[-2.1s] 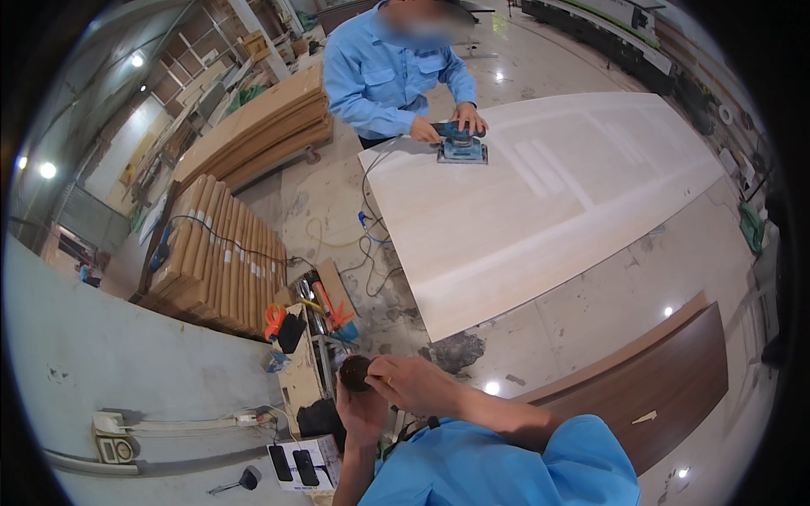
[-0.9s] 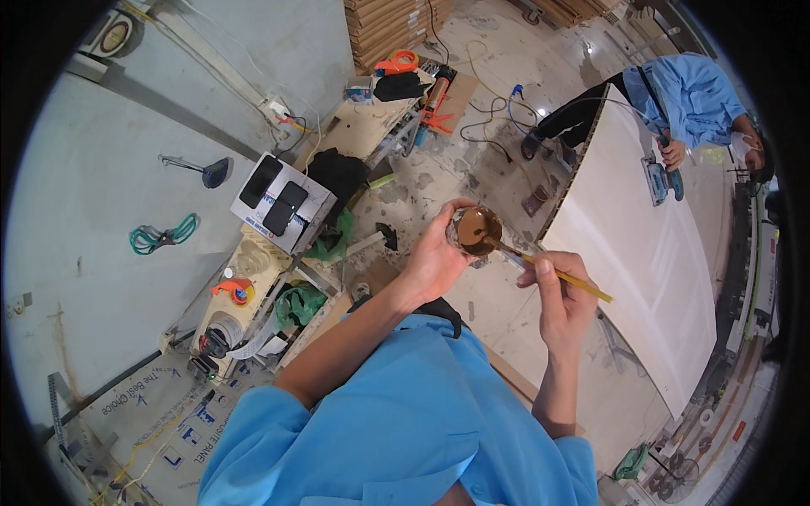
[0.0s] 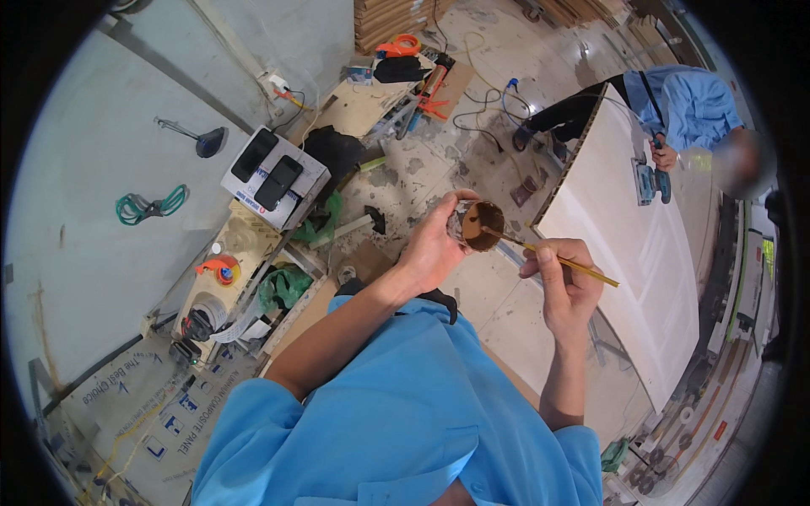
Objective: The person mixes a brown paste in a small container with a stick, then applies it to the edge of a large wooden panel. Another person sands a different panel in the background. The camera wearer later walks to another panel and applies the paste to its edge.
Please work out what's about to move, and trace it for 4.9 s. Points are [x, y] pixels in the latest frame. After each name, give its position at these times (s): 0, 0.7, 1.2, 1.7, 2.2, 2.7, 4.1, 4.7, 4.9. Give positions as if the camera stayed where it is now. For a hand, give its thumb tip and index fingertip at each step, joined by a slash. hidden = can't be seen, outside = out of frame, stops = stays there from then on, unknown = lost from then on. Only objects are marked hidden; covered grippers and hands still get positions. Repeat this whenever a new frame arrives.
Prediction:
small cup of brown paste: [477, 225] [479, 233] [470, 236] [458, 222] [456, 221] [461, 225] [461, 210] stops
yellow mixing stick: [551, 256] [557, 253] [543, 254] [516, 246] [517, 235] [545, 256] [538, 226] [536, 244] [542, 243]
left hand: [448, 197]/[475, 198] [447, 204]/[475, 206] [438, 205]/[466, 208] [426, 196]/[456, 196] [430, 197]/[454, 195] [435, 197]/[459, 197] [431, 182]/[457, 185] stops
right hand: [546, 247]/[538, 253] [557, 236]/[547, 242] [536, 247]/[531, 249] [493, 237]/[491, 236] [497, 229]/[490, 228] [541, 249]/[529, 253] [533, 218]/[523, 223] [529, 238]/[521, 244] [532, 239]/[522, 240]

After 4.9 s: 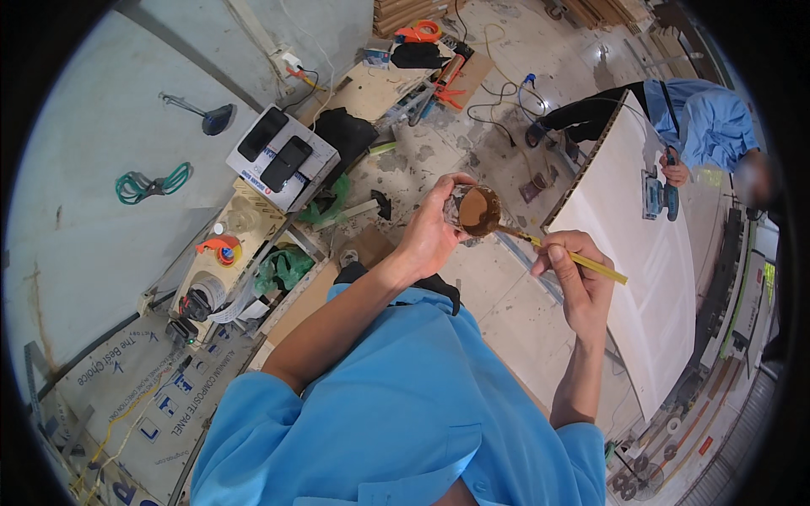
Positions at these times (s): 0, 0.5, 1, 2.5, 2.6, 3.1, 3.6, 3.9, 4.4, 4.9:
small cup of brown paste: [475, 210] [475, 215] [477, 217] [483, 231] [482, 231] [479, 232] [483, 235] [481, 233] [477, 228] [479, 224]
yellow mixing stick: [559, 252] [539, 265] [544, 276] [538, 248] [538, 250] [535, 256] [558, 256] [565, 257] [558, 269] [552, 239]
left hand: [445, 179]/[471, 183] [448, 183]/[471, 188] [451, 184]/[474, 191] [456, 194]/[482, 204] [456, 195]/[482, 204] [453, 197]/[479, 205] [457, 200]/[483, 209] [456, 198]/[481, 205] [451, 195]/[476, 202] [452, 190]/[478, 197]
right hand: [551, 247]/[540, 247] [528, 275]/[527, 265] [536, 283]/[534, 277] [517, 255]/[511, 248] [516, 254]/[510, 246] [518, 252]/[512, 245] [551, 248]/[537, 251] [549, 253]/[539, 253] [548, 268]/[538, 268] [542, 233]/[530, 228]

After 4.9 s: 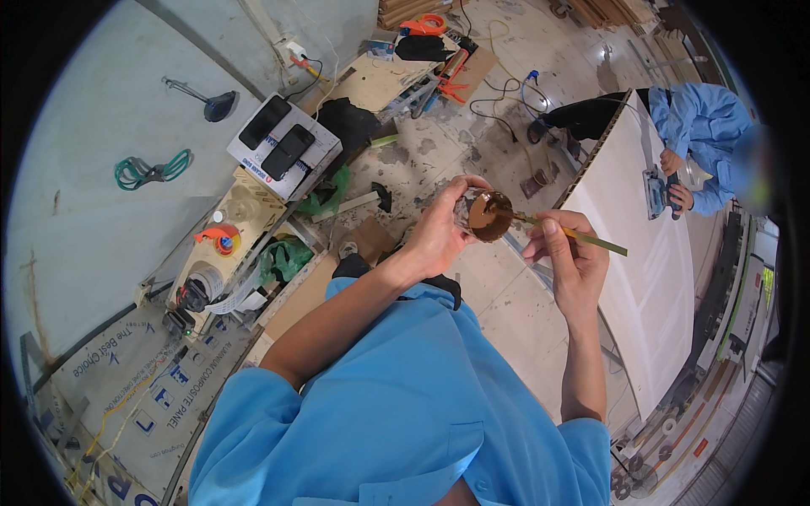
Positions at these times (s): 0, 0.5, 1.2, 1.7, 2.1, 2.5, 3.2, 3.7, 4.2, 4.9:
small cup of brown paste: [485, 214] [484, 214] [490, 220] [493, 219] [490, 214] [488, 210] [479, 200] [480, 200] stops
yellow mixing stick: [559, 229] [546, 226] [549, 244] [568, 246] [557, 246] [568, 258] [560, 252] [565, 256] [568, 253] [558, 232]
left hand: [458, 179]/[484, 187] [456, 179]/[485, 186] [461, 192]/[492, 194] [464, 194]/[496, 194] [461, 190]/[490, 185] [458, 189]/[486, 182] [450, 180]/[477, 172] stops
right hand: [549, 223]/[536, 218] [529, 218]/[520, 216] [538, 235]/[526, 232] [568, 236]/[553, 236] [549, 242]/[535, 241] [564, 255]/[552, 254] [562, 251]/[550, 248] [565, 253]/[550, 248] [565, 248]/[552, 243] [561, 224]/[547, 222]

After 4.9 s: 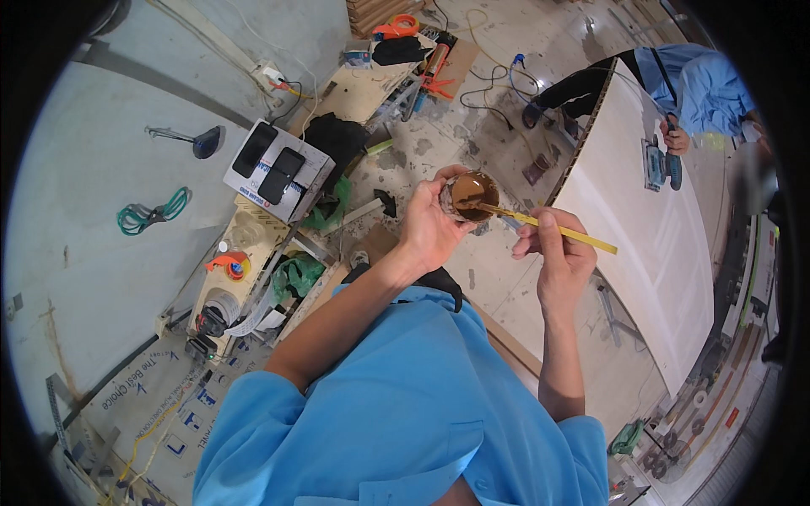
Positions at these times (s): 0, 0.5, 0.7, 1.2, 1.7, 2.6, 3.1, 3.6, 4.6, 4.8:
small cup of brown paste: [471, 196] [465, 196] [468, 198] [472, 199] [471, 201] [463, 199] [477, 213] [475, 215] [484, 210] [489, 211]
yellow mixing stick: [547, 225] [560, 236] [537, 232] [537, 233] [543, 241] [556, 243] [539, 230] [532, 228] [574, 245] [564, 238]
left hand: [435, 182]/[462, 169] [434, 182]/[459, 169] [435, 184]/[460, 170] [437, 185]/[462, 171] [438, 186]/[462, 174] [432, 187]/[455, 173] [444, 194]/[470, 185] [444, 196]/[471, 187] [453, 193]/[478, 183] [458, 194]/[484, 185]
right hand: [548, 216]/[534, 215] [560, 225]/[545, 222] [535, 226]/[523, 220] [534, 231]/[523, 225] [539, 238]/[529, 234] [554, 238]/[541, 234] [535, 223]/[521, 217] [516, 223]/[506, 223] [578, 239]/[562, 239] [564, 226]/[549, 228]

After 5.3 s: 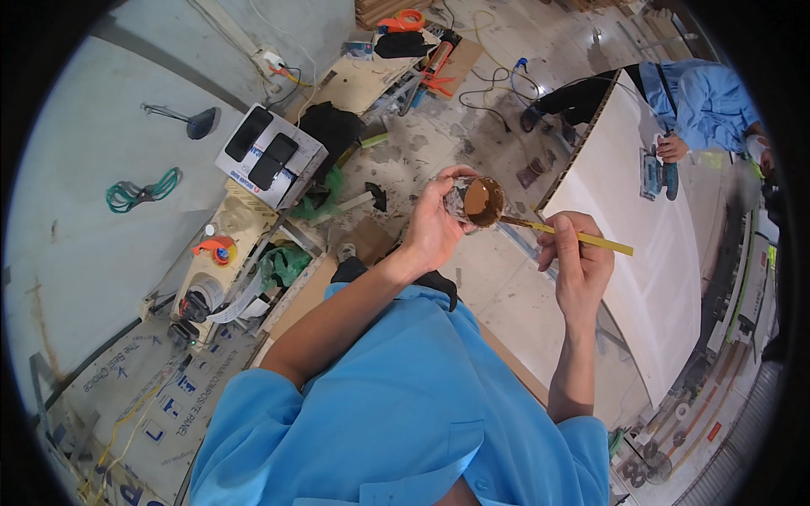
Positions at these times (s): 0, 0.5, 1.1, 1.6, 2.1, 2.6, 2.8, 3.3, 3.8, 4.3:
small cup of brown paste: [477, 201] [480, 205] [482, 219] [480, 219] [477, 231] [455, 206] [452, 203] [455, 202] [433, 177] [412, 135]
yellow mixing stick: [564, 234] [556, 231] [551, 235] [541, 266] [532, 241] [515, 232] [524, 234] [523, 229] [507, 198] [509, 79]
left hand: [447, 181]/[473, 172] [448, 184]/[474, 175] [454, 195]/[480, 188] [451, 196]/[475, 192] [450, 204]/[478, 204] [421, 186]/[450, 178] [419, 184]/[448, 174] [423, 184]/[451, 173] [403, 169]/[425, 154] [385, 128]/[408, 117]
right hand: [563, 220]/[549, 223] [551, 225]/[538, 228] [541, 238]/[537, 241] [545, 281]/[522, 274] [522, 246]/[514, 254] [518, 232]/[505, 221] [528, 236]/[515, 222] [522, 224]/[507, 218] [542, 197]/[518, 193] [528, 89]/[516, 81]

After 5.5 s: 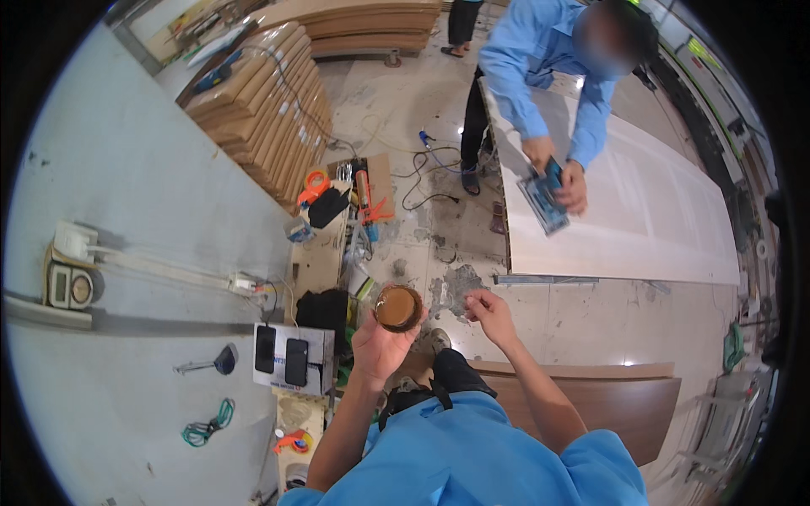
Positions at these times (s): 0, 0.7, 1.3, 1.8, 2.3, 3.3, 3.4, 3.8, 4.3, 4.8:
small cup of brown paste: [397, 309] [448, 166] [479, 81] [479, 47] [506, 47] [518, 45] [515, 43] [461, 50] [361, 170] [329, 273]
teal electric sander: [547, 196] [547, 196] [547, 196] [547, 196] [575, 148] [582, 190] [582, 195] [567, 189] [555, 170] [566, 181]
left hand: [364, 312]/[389, 289] [427, 170]/[454, 154] [460, 69]/[488, 78] [462, 36]/[490, 47] [493, 35]/[516, 46] [497, 38]/[525, 53] [493, 37]/[522, 50] [457, 57]/[462, 47] [375, 173]/[353, 166] [337, 265]/[319, 276]
right hand: [470, 301]/[465, 301] [537, 195]/[530, 194] [525, 151]/[516, 157] [580, 174]/[588, 186] [558, 160]/[563, 167] [577, 189]/[571, 206] [579, 196]/[572, 214] [587, 211]/[577, 223] [597, 192]/[587, 205] [611, 192]/[607, 210]

